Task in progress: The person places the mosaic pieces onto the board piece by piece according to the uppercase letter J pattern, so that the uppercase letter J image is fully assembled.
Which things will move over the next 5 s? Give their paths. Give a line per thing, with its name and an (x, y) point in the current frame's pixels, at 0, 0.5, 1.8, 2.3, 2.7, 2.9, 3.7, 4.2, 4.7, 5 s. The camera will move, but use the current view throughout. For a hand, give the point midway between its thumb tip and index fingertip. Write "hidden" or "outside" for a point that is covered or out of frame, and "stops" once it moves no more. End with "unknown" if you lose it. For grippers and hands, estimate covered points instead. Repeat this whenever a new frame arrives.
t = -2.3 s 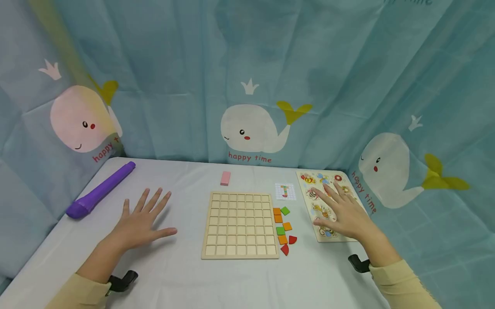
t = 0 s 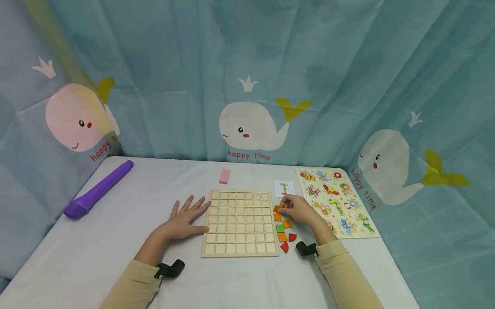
orange square tile: (278, 209) (272, 197) (235, 199) (231, 202) stops
right hand: (275, 211) (267, 198) (230, 200) (226, 201) (226, 202) (226, 202) (249, 199) (265, 204) (274, 215) (275, 219)

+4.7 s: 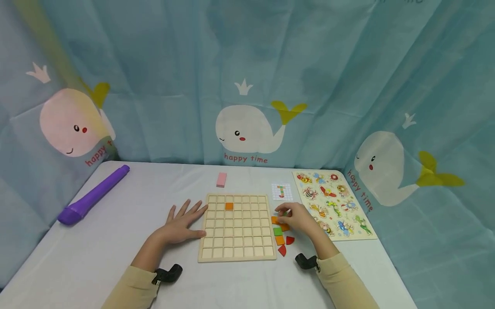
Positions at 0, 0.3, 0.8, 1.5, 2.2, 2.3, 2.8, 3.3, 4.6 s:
orange square tile: (275, 220) (275, 219) (276, 217) (260, 202) (248, 201) (247, 203) stops
right hand: (271, 218) (272, 222) (273, 219) (256, 202) (244, 201) (243, 202) (241, 204) (242, 205) (275, 210)

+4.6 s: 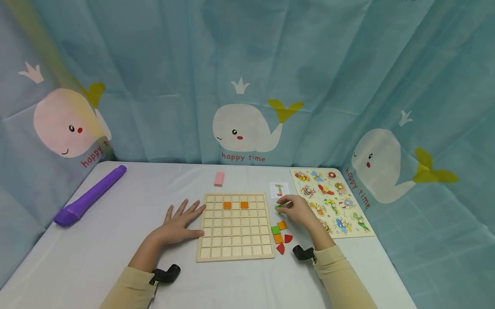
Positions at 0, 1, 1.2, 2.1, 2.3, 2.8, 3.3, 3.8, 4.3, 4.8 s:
green square tile: (278, 208) (278, 205) (271, 203) (243, 201) (238, 201) (236, 205) stops
right hand: (273, 208) (271, 210) (264, 207) (238, 202) (234, 200) (230, 204) (233, 201) (250, 203) (263, 210) (273, 222)

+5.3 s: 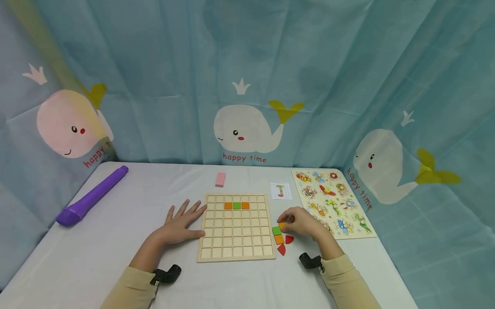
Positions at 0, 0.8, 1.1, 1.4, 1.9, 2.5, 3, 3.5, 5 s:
orange square tile: (282, 225) (274, 215) (266, 210) (257, 207) (244, 207) (237, 211) stops
right hand: (275, 229) (272, 218) (263, 212) (253, 208) (240, 207) (232, 212) (234, 213) (249, 213) (270, 233)

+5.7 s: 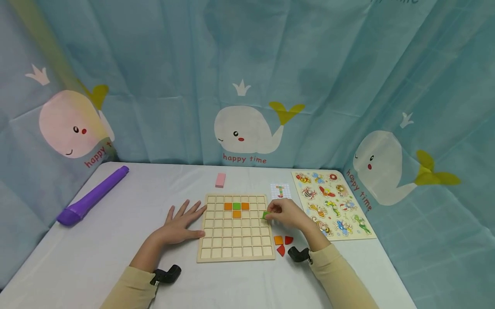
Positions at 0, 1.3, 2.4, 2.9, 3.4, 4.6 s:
green square tile: (266, 215) (237, 219) (237, 223) stops
orange square tile: (279, 240) (279, 240) (279, 240) (279, 240) (279, 240) (273, 228)
right hand: (262, 218) (232, 218) (239, 220) (252, 219) (265, 226) (269, 231)

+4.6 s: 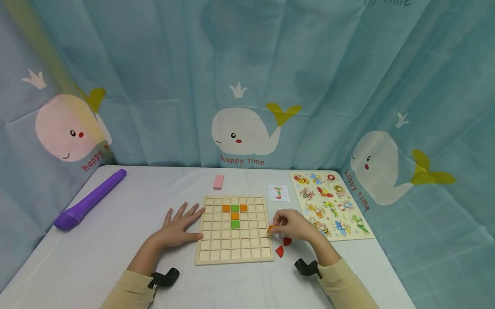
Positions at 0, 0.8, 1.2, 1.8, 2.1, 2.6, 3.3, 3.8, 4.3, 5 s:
orange square tile: (271, 229) (246, 224) (238, 229) (234, 233) stops
red quarter-circle tile: (280, 251) (280, 251) (280, 251) (280, 251) (280, 251) (280, 251) (280, 251) (279, 248) (280, 245) (264, 226)
right hand: (268, 232) (241, 223) (234, 228) (230, 233) (230, 233) (242, 231) (264, 239) (272, 252) (274, 250) (258, 230)

